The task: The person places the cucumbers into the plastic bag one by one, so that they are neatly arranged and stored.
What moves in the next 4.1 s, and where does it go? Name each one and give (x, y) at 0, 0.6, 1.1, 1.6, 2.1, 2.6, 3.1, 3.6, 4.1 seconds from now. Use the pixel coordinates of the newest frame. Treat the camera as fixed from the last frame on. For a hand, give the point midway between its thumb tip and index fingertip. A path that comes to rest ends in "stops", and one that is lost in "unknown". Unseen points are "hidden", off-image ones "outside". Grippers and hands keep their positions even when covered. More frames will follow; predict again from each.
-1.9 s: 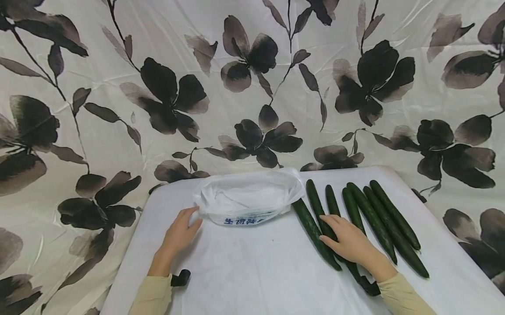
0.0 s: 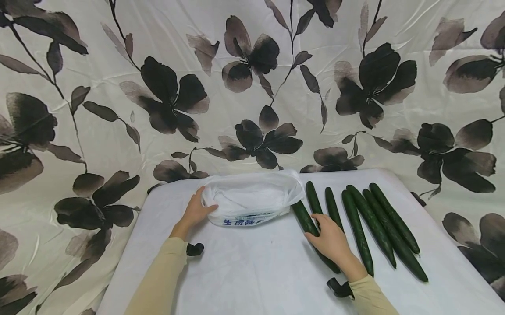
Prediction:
green cucumber: (312, 234) (312, 236) (307, 236) (308, 232) (317, 228) (307, 196) (279, 173) (254, 172) (248, 183)
right hand: (300, 224) (301, 225) (295, 227) (300, 221) (310, 220) (300, 195) (275, 175) (251, 174) (246, 183)

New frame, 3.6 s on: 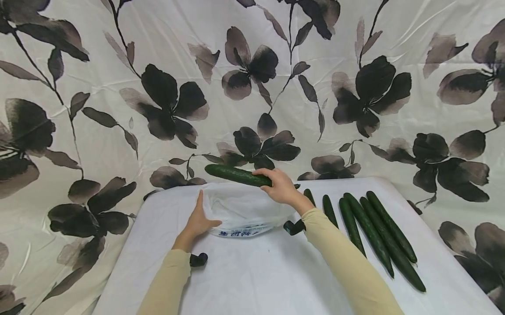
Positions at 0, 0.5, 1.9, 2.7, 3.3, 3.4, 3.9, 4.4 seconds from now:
green cucumber: (252, 179) (246, 189) (247, 198) (250, 196) stops
right hand: (249, 180) (244, 189) (246, 197) (258, 192) (260, 193) (261, 195) (262, 201) (264, 195)

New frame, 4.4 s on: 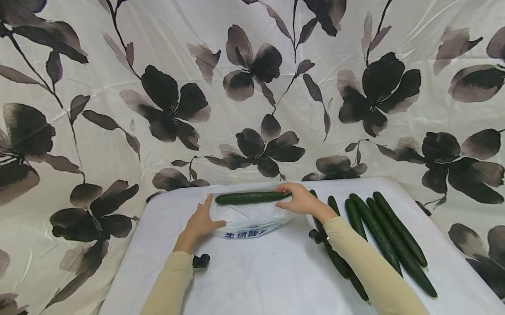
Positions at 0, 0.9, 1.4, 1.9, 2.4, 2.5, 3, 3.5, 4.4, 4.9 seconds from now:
green cucumber: (324, 236) (324, 236) (324, 236) (324, 236) (327, 238) (326, 237) (326, 224) (310, 200) (261, 184) (247, 188)
right hand: (268, 197) (302, 193) (310, 203) (307, 211) (305, 213) (305, 212) (310, 198) (296, 183) (251, 185) (233, 189)

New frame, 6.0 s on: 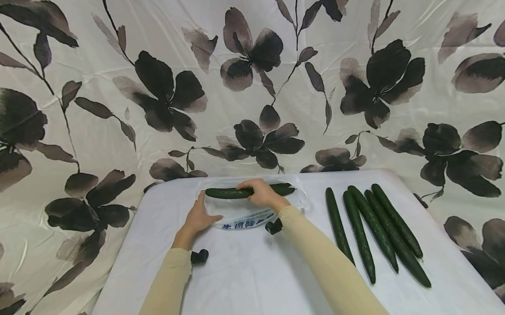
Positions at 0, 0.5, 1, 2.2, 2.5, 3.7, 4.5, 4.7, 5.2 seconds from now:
right hand: (235, 192) (240, 194) (241, 197) (244, 195) (244, 196) (264, 216) (274, 219) (282, 222) (315, 223)

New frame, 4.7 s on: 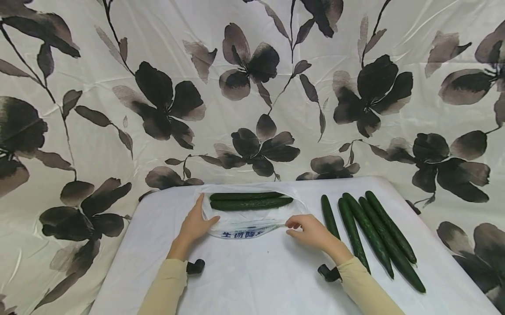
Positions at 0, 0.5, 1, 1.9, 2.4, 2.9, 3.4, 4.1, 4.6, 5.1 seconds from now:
green cucumber: (331, 226) (331, 226) (331, 226) (335, 244) (335, 238) (333, 231) (308, 213) (271, 202) (262, 205) (259, 210)
right hand: (278, 228) (312, 229) (326, 236) (325, 236) (325, 229) (319, 220) (296, 210) (264, 202) (254, 203) (251, 209)

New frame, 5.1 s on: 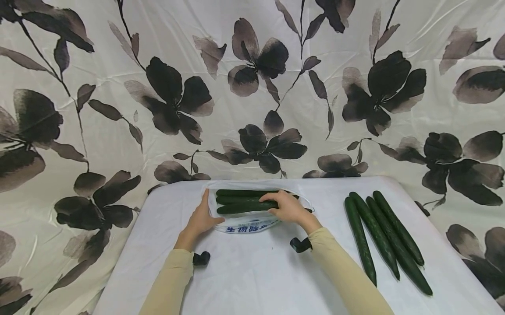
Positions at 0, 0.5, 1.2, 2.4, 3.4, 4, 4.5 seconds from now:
right hand: (257, 205) (255, 203) (256, 204) (257, 208) (294, 204) (335, 210) (359, 219)

